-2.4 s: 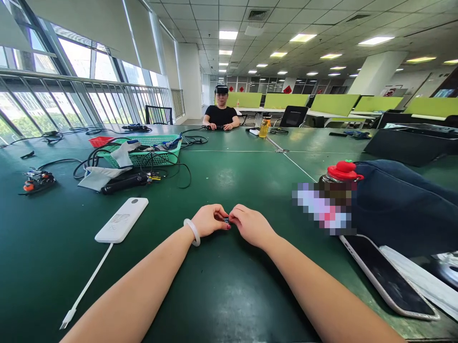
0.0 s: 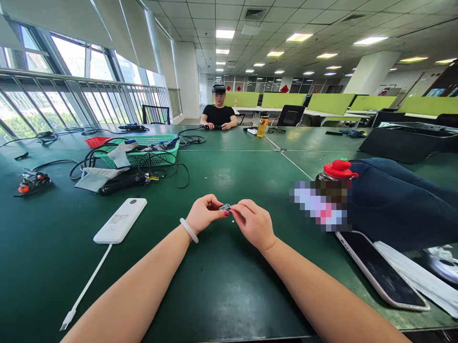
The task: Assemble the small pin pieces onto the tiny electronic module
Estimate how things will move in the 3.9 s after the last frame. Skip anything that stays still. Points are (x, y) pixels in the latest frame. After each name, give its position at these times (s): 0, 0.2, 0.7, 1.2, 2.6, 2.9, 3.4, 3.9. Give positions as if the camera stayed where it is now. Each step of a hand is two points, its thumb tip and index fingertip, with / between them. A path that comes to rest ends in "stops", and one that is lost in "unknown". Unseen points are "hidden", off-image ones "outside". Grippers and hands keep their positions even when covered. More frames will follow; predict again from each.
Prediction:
tiny electronic module: (225, 207) (224, 206) (224, 209) (225, 211) (225, 213) (215, 208) hidden hidden
small metal pin piece: (233, 221) (233, 221) (233, 221) (233, 221) (227, 214) hidden hidden hidden
left hand: (229, 214)/(219, 208) (229, 214)/(219, 208) (227, 213)/(221, 209) (228, 216)/(221, 211) (228, 214)/(229, 209) (218, 212)/(221, 206) (170, 204)/(173, 200) (178, 195)/(182, 194)
right hand: (234, 211)/(230, 209) (234, 212)/(230, 209) (233, 214)/(227, 207) (239, 220)/(237, 222) (225, 217)/(230, 217) (223, 219)/(227, 217) (232, 213)/(231, 214) (229, 217)/(226, 218)

